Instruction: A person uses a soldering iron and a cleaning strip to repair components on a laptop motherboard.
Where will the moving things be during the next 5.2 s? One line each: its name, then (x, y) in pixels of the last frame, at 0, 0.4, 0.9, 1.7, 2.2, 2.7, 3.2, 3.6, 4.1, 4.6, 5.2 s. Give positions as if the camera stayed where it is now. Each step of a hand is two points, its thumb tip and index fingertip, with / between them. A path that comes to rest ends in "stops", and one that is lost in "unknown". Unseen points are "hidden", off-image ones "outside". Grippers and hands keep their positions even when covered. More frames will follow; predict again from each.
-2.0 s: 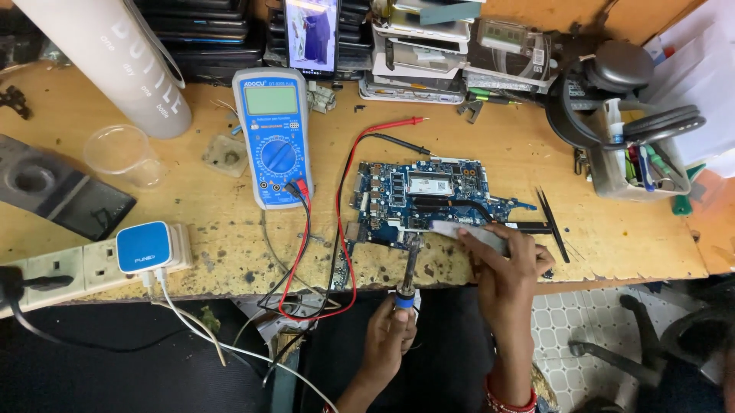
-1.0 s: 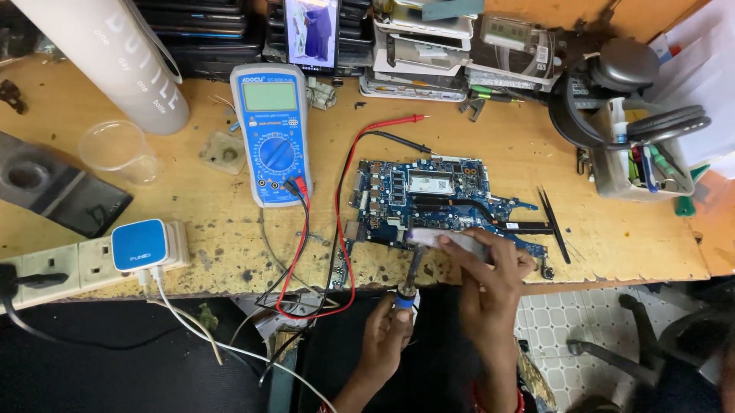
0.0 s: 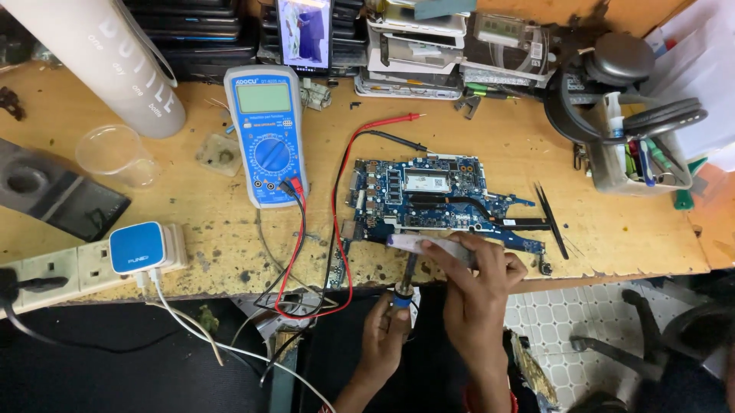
flat grey cleaning strip: (431, 247) (464, 242) (495, 236) (477, 233) (459, 238) (447, 241) (453, 241) (463, 238) stops
left hand: (404, 312)/(408, 313) (405, 311)/(412, 304) (408, 312)/(414, 310) (401, 313)/(412, 316) (411, 317)/(421, 319) stops
right hand: (456, 263)/(427, 245) (483, 263)/(468, 242) (508, 252)/(494, 232) (490, 251)/(476, 229) (469, 254)/(455, 235) (468, 254)/(444, 239) (469, 251)/(448, 238) (478, 247)/(458, 234) (472, 245)/(454, 235) stops

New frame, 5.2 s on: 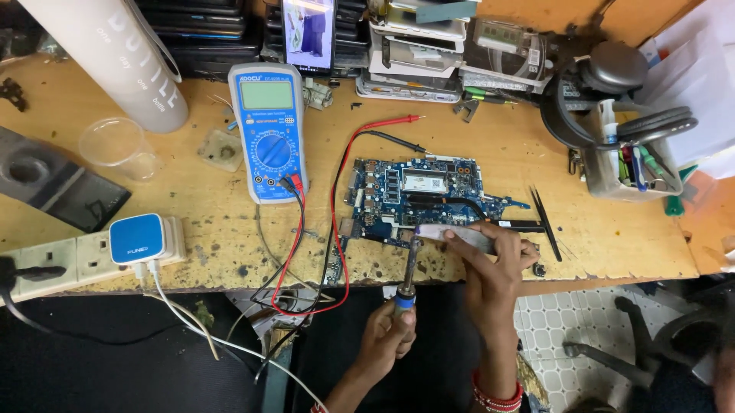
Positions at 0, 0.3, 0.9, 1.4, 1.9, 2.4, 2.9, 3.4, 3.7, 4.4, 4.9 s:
flat grey cleaning strip: (456, 235) (486, 228) (463, 239) (475, 232) (473, 233) (447, 243) (470, 231) (472, 230) (464, 237) (454, 236) (469, 232)
left hand: (412, 316)/(412, 320) (410, 316)/(411, 321) (411, 316)/(410, 322) (411, 316)/(411, 322) (411, 315)/(413, 320) (409, 315)/(410, 319) (392, 307)/(423, 314) (409, 316)/(415, 320) stops
right hand: (463, 245)/(451, 233) (495, 238)/(483, 224) (476, 248)/(459, 233) (489, 244)/(472, 228) (485, 245)/(469, 228) (462, 254)/(447, 240) (479, 242)/(469, 224) (479, 242)/(472, 224) (472, 245)/(462, 232) (465, 246)/(450, 236) (482, 246)/(467, 229)

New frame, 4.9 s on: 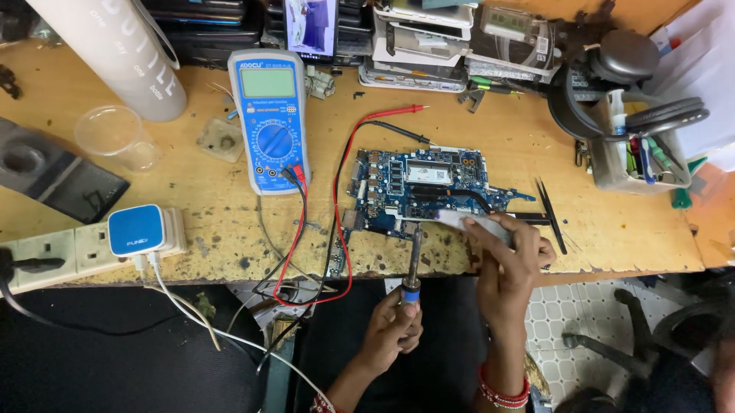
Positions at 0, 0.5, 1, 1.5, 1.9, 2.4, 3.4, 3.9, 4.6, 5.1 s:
flat grey cleaning strip: (475, 225) (486, 226) (480, 230) (479, 228) (442, 233) (446, 234) (444, 229) (478, 224) (461, 231) (470, 231)
right hand: (488, 239)/(473, 221) (501, 236)/(479, 220) (494, 243)/(481, 227) (493, 241)/(474, 223) (459, 246)/(436, 228) (465, 247)/(445, 230) (457, 241)/(445, 227) (494, 235)/(476, 218) (470, 239)/(464, 228) (482, 240)/(473, 229)

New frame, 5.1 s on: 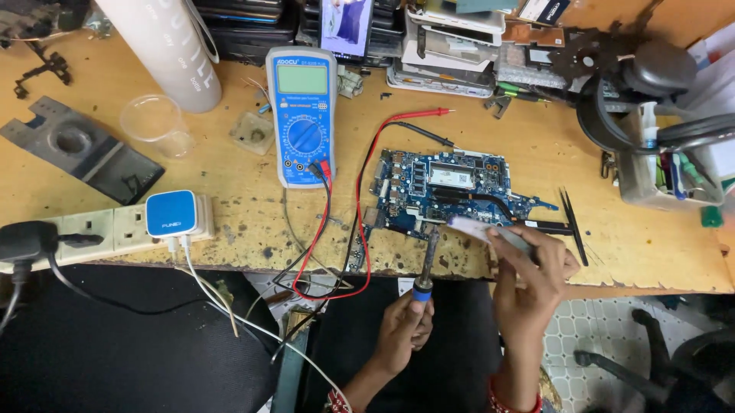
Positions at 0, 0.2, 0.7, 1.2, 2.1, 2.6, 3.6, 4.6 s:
flat grey cleaning strip: (490, 234) (467, 234) (461, 232) (478, 237) (490, 231) (492, 225) (470, 237) (473, 233)
left hand: (420, 304)/(430, 316) (419, 305)/(429, 317) (418, 304)/(430, 316) (422, 304)/(433, 315) (422, 303)/(434, 312) (404, 294)/(429, 311) (407, 302)/(422, 314) (404, 300)/(423, 316)
right hand: (502, 245)/(495, 233) (477, 243)/(469, 230) (471, 242)/(460, 228) (492, 250)/(480, 235) (506, 252)/(487, 228) (502, 245)/(502, 222) (490, 254)/(473, 234) (489, 247)/(471, 227)

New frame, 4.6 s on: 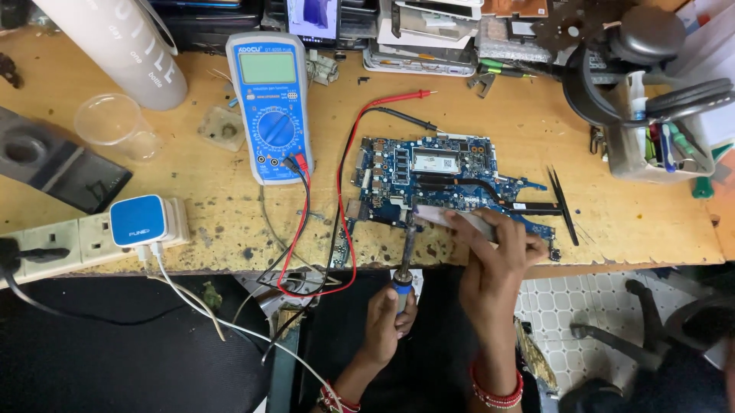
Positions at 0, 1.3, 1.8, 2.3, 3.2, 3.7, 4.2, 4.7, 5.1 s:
flat grey cleaning strip: (456, 220) (450, 220) (474, 213) (483, 224) (484, 229) (490, 233) (511, 232) (508, 244) (518, 219)
right hand: (473, 234)/(453, 214) (471, 235)/(446, 217) (491, 234)/(484, 208) (496, 239)/(492, 210) (495, 240)/(479, 217) (498, 233)/(488, 204) (527, 234)/(556, 197) (510, 234)/(515, 209) (505, 234)/(535, 205)

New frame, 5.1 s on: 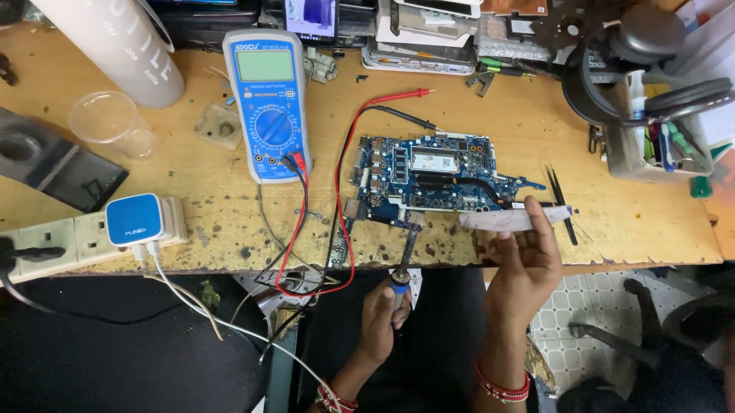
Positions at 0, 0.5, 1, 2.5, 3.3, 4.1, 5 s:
flat grey cleaning strip: (516, 218) (513, 223) (471, 218) (447, 228) (460, 225) (466, 223) (453, 229)
right hand: (503, 232)/(533, 204) (518, 229)/(532, 208) (482, 230)/(477, 211) (454, 238)/(447, 219) (464, 235)/(460, 217) (468, 229)/(461, 216) (459, 236)/(456, 225)

